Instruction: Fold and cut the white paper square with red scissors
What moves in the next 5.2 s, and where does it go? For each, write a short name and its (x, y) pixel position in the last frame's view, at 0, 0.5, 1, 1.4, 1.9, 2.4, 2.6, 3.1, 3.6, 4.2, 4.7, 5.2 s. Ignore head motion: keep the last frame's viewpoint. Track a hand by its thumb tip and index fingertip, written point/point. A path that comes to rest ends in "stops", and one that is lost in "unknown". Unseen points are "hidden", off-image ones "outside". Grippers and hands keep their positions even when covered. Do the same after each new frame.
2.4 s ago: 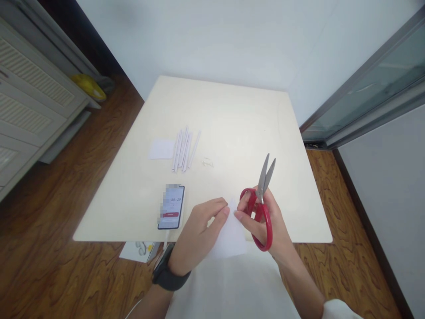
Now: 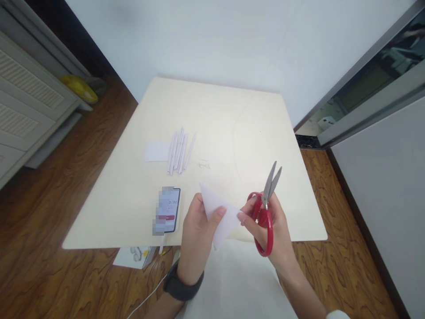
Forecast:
red-handled scissors: (264, 207) (263, 208) (262, 211) (273, 219) (275, 228) (237, 208) (218, 203) (184, 190) (181, 182) (162, 194) (171, 204) (159, 207)
white paper square with diagonal fold: (220, 213) (221, 218) (226, 224) (235, 232) (241, 242) (199, 218) (182, 211) (149, 201) (151, 193) (121, 208) (128, 215) (111, 219)
smartphone: (167, 210) (167, 210) (167, 210) (167, 210) (167, 210) (166, 205) (161, 204) (126, 202) (120, 200) (110, 206) stops
left hand: (225, 205)/(218, 197) (217, 200)/(212, 207) (220, 205)/(221, 203) (230, 213)/(233, 209) (231, 224)/(238, 217) (177, 212)/(157, 195) (169, 212)/(151, 193) (137, 208)/(110, 192) (134, 207)/(106, 192) (132, 203)/(134, 188) (123, 196)/(136, 193) (104, 191)/(113, 198)
right hand: (240, 214)/(254, 206) (240, 215)/(253, 209) (242, 219)/(254, 214) (253, 224)/(265, 220) (259, 233)/(272, 230) (216, 213)/(231, 212) (198, 207)/(214, 206) (164, 198)/(181, 195) (166, 189)/(177, 185) (142, 201)/(158, 198) (152, 208)/(165, 206) (138, 211)/(151, 206)

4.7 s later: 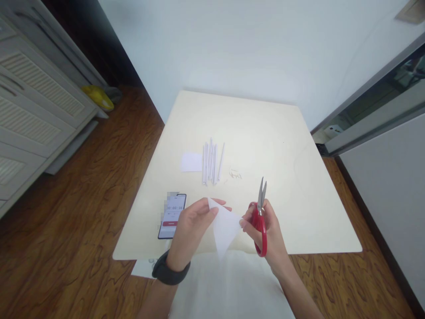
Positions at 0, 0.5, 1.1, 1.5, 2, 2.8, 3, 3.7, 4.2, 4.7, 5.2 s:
red-handled scissors: (260, 215) (251, 218) (257, 206) (264, 195) (254, 207) (246, 211) (247, 213) (262, 213) (265, 209) (254, 212) (252, 220)
white paper square with diagonal fold: (224, 226) (214, 229) (218, 212) (227, 195) (214, 216) (211, 217) (213, 219) (224, 221) (228, 216) (220, 224) (218, 236)
left hand: (219, 208)/(222, 205) (202, 204)/(211, 210) (215, 202)/(222, 199) (217, 218)/(218, 229) (223, 220)/(226, 212) (218, 218)/(219, 214) (215, 222)/(216, 222) (220, 228)/(216, 233) (219, 228)/(219, 231) (218, 220)/(222, 211) (214, 211)/(214, 215)
right hand: (243, 220)/(254, 218) (232, 222)/(242, 217) (237, 209)/(248, 207) (243, 197)/(254, 198) (234, 212)/(245, 208) (228, 218)/(241, 214) (227, 223)/(240, 216) (240, 224)/(252, 218) (243, 219)/(254, 214) (235, 225)/(246, 215) (234, 234)/(245, 222)

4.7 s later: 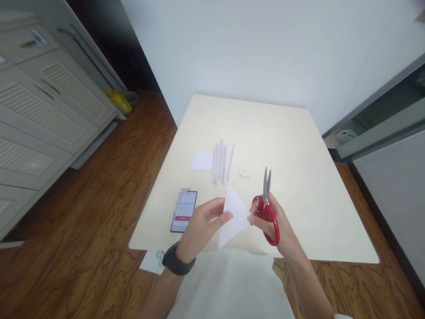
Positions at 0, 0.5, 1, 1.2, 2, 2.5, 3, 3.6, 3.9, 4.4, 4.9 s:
red-handled scissors: (266, 206) (264, 214) (263, 218) (262, 218) (276, 206) (275, 210) (284, 207) (284, 214) (292, 208) (250, 218) (253, 218)
white paper square with diagonal fold: (233, 216) (232, 227) (232, 230) (231, 230) (239, 211) (243, 214) (248, 209) (250, 213) (247, 218) (236, 223) (236, 225)
left hand: (232, 212)/(235, 205) (228, 204)/(228, 207) (229, 204)/(231, 203) (227, 202)/(230, 206) (239, 219)/(239, 222) (237, 222)/(239, 222) (232, 222)/(225, 228) (229, 218)/(223, 228) (228, 221)/(227, 228) (232, 222)/(236, 227) (233, 221)/(236, 228)
right hand: (248, 217)/(259, 209) (247, 226)/(258, 216) (248, 228)/(259, 220) (248, 228)/(258, 222) (255, 212)/(265, 209) (256, 215)/(268, 213) (260, 210)/(269, 209) (260, 216)/(268, 212) (270, 209)/(277, 206) (246, 225)/(250, 219) (250, 226)/(254, 217)

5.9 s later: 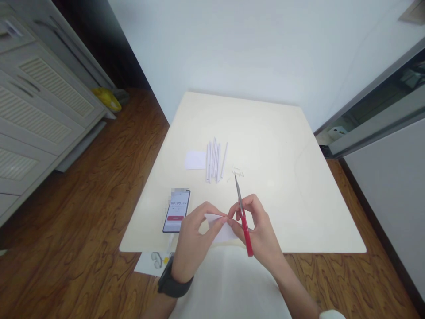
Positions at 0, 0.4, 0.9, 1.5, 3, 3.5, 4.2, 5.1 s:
red-handled scissors: (243, 216) (256, 211) (262, 207) (246, 222) (267, 207) (260, 211) (252, 220) (258, 210)
white paper square with diagonal fold: (222, 228) (219, 226) (220, 222) (225, 231) (228, 210) (228, 211) (220, 208) (220, 211)
left hand: (223, 216)/(224, 222) (211, 217)/(213, 224) (213, 211)/(212, 216) (221, 220)/(224, 224) (221, 218)/(224, 215) (224, 217)/(221, 220) (222, 214)/(220, 213) (217, 209)/(216, 200)
right hand: (231, 223)/(240, 215) (245, 220)/(252, 213) (243, 214)/(256, 208) (240, 230)/(246, 223) (245, 214)/(256, 210) (242, 217)/(251, 214) (232, 229)/(246, 217) (243, 214)/(245, 213)

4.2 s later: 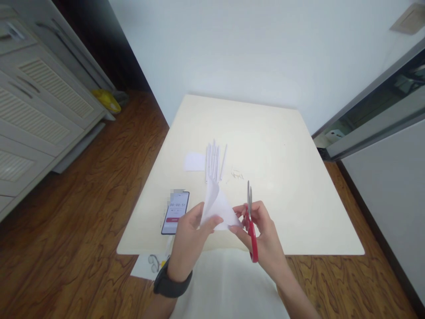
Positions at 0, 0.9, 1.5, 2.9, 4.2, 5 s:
red-handled scissors: (250, 220) (255, 211) hidden (246, 226) stops
white paper square with diagonal fold: (218, 208) (219, 211) (221, 217) (233, 208) (221, 212) (221, 209)
left hand: (220, 214)/(219, 214) (216, 209)/(215, 200) (220, 214)/(216, 200) (227, 216)/(228, 218) (225, 214)/(231, 206) (234, 222)/(233, 203)
right hand: (231, 229)/(244, 217) (241, 214)/(244, 213) unknown

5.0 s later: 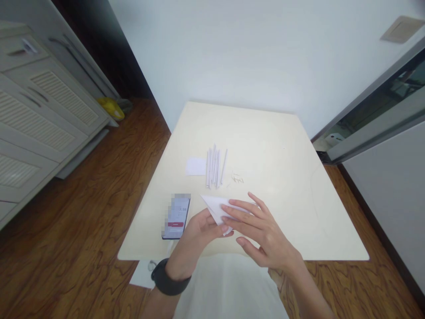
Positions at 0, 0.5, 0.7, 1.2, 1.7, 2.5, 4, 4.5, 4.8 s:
white paper square with diagonal fold: (222, 212) (229, 213) (229, 211) (232, 212) (233, 211) (233, 210) (237, 207) (237, 206) (238, 202)
left hand: (234, 224)/(233, 206) (233, 222)/(231, 202) (232, 220)/(229, 197) (234, 222)/(230, 197) (234, 223)/(232, 199) (236, 222)/(234, 200) (234, 224)/(230, 231) (231, 225)/(229, 228) (194, 215)/(177, 198)
right hand: (238, 239)/(222, 222) (239, 216)/(246, 190) (238, 215)/(240, 203) (228, 218)/(227, 208) (229, 217)/(229, 211) (228, 216)/(228, 211) (231, 213)/(232, 209) (230, 210)/(230, 206) (231, 204)/(232, 198)

